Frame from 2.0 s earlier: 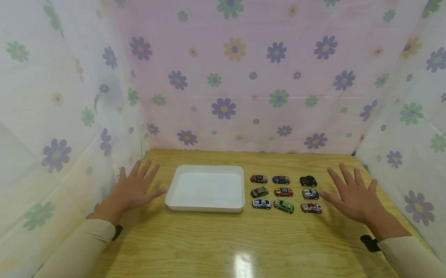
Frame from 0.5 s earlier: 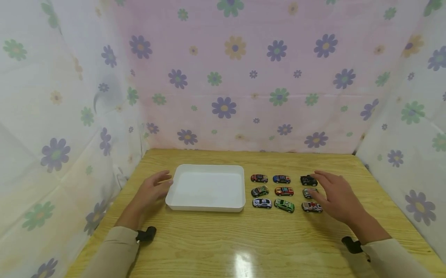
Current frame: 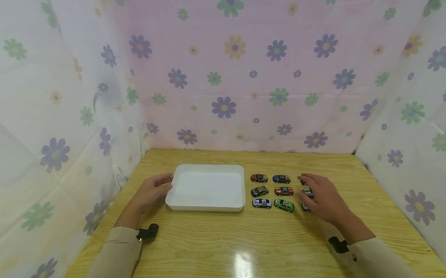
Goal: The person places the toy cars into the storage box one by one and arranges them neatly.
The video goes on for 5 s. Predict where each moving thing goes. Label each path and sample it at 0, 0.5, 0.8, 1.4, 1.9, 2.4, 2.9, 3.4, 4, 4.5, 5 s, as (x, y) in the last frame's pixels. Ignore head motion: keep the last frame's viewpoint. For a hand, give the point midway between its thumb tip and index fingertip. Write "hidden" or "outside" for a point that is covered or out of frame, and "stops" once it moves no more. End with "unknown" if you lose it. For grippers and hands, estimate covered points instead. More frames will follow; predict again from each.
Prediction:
white and blue toy car: (262, 203) (262, 203) (262, 203) (262, 203) (262, 203) (261, 203) (261, 202) (259, 197) (245, 188) (224, 185) (207, 186)
right hand: (293, 185) (282, 188) (277, 191) (263, 195) (260, 200) (258, 201) (258, 202) (257, 198) (243, 189) (222, 186) (204, 186)

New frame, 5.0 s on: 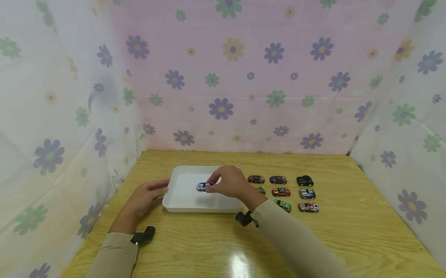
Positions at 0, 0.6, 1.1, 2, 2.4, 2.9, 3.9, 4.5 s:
white and blue toy car: (204, 187) (187, 186) (181, 192) (185, 176) stops
right hand: (202, 187) (185, 187) (179, 192) (182, 176) stops

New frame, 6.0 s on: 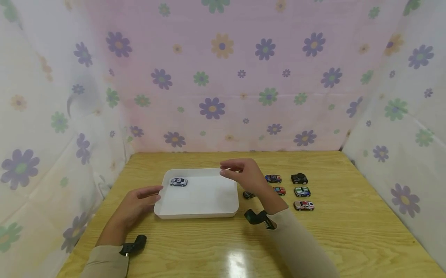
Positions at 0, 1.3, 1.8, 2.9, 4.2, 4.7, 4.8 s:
dark green patterned toy car: (249, 195) (249, 195) (252, 193) (253, 189) (220, 181) (201, 183) (197, 184)
right hand: (216, 169) (250, 189) (250, 190) (252, 187) (220, 181) (200, 183) (196, 183)

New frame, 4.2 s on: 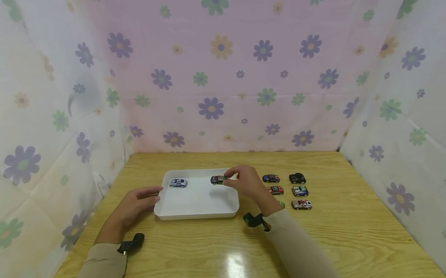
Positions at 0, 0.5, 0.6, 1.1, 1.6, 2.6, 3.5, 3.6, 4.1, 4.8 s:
dark green patterned toy car: (219, 180) (200, 182) (197, 182) (188, 186) (182, 187) (175, 193) stops
right hand: (219, 180) (199, 182) (195, 182) (187, 185) (181, 186) (175, 193) (176, 189) (178, 187) (194, 181) (230, 171)

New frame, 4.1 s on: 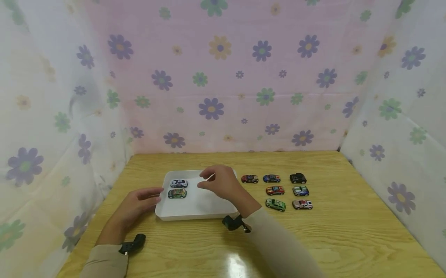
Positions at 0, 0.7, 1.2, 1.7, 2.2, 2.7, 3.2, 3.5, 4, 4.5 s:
right hand: (194, 181) (230, 171) (240, 173) (245, 178) (247, 179) (248, 180) stops

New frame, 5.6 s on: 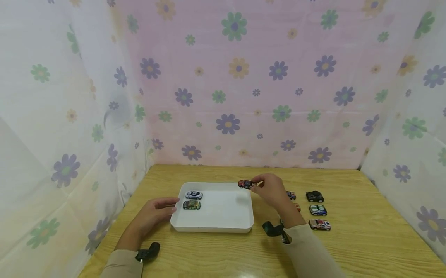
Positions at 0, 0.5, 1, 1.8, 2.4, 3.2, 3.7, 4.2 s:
red and black toy car: (246, 185) (234, 190) (223, 194) (205, 203) (195, 210) (188, 216) stops
right hand: (246, 185) (234, 190) (223, 194) (205, 203) (195, 210) (189, 216) stops

